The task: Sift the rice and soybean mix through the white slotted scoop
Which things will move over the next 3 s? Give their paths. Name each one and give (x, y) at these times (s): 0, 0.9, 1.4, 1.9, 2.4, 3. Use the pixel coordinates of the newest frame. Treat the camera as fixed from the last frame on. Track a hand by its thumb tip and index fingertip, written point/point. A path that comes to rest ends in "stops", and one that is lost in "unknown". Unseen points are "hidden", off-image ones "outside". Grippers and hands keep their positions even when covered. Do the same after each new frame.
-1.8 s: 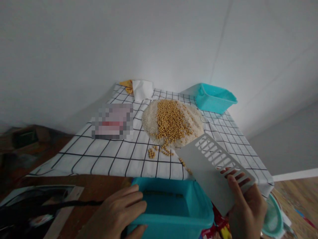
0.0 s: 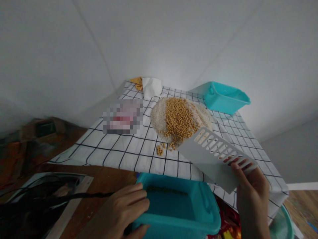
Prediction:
white slotted scoop: (217, 157) (199, 151) (204, 156) (207, 155) (207, 155) (198, 145)
left hand: (144, 221)/(145, 218) (139, 214)/(138, 218) (136, 218)/(139, 217) (136, 219)/(139, 217) (136, 217)/(139, 217) (133, 218)/(134, 219)
right hand: (232, 163)/(231, 161) (212, 153)/(212, 150) (218, 159)/(218, 157) (220, 158)/(221, 157) (221, 158)/(222, 157) (210, 147)/(211, 145)

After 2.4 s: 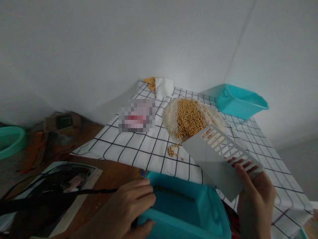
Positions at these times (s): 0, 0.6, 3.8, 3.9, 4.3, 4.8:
white slotted scoop: (221, 160) (212, 148) (216, 123) (221, 122) (276, 169) (254, 190)
right hand: (237, 165)/(237, 164) (225, 152)/(225, 150) (233, 122)/(230, 120) (240, 122)/(237, 121) (296, 178)/(299, 184) (272, 199)/(271, 195)

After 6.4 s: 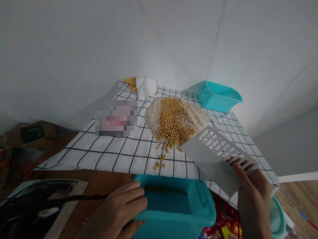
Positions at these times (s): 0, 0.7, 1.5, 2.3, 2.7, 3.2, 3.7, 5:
white slotted scoop: (219, 158) (213, 157) (201, 153) (186, 150) (207, 151) (218, 137) (211, 136) (226, 159)
left hand: (135, 213)/(142, 219) (135, 213)/(141, 221) (134, 218)/(137, 228) (153, 221)/(143, 225) (152, 222)/(138, 228) (152, 221)/(137, 228) (153, 221)/(138, 224) (156, 217)/(143, 225)
right hand: (234, 163)/(234, 160) (229, 162)/(225, 160) (216, 155)/(215, 154) (201, 148)/(199, 147) (222, 150)/(221, 147) (232, 143)/(232, 144) (224, 139)/(224, 137) (241, 162)/(242, 162)

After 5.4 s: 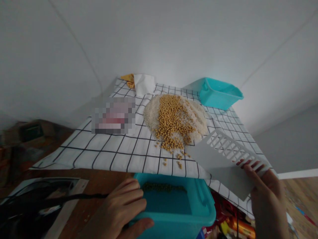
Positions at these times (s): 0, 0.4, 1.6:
white slotted scoop: (229, 161) (228, 164) (212, 169)
right hand: (244, 165)/(247, 166) (245, 168)/(250, 172) (230, 168)/(228, 167)

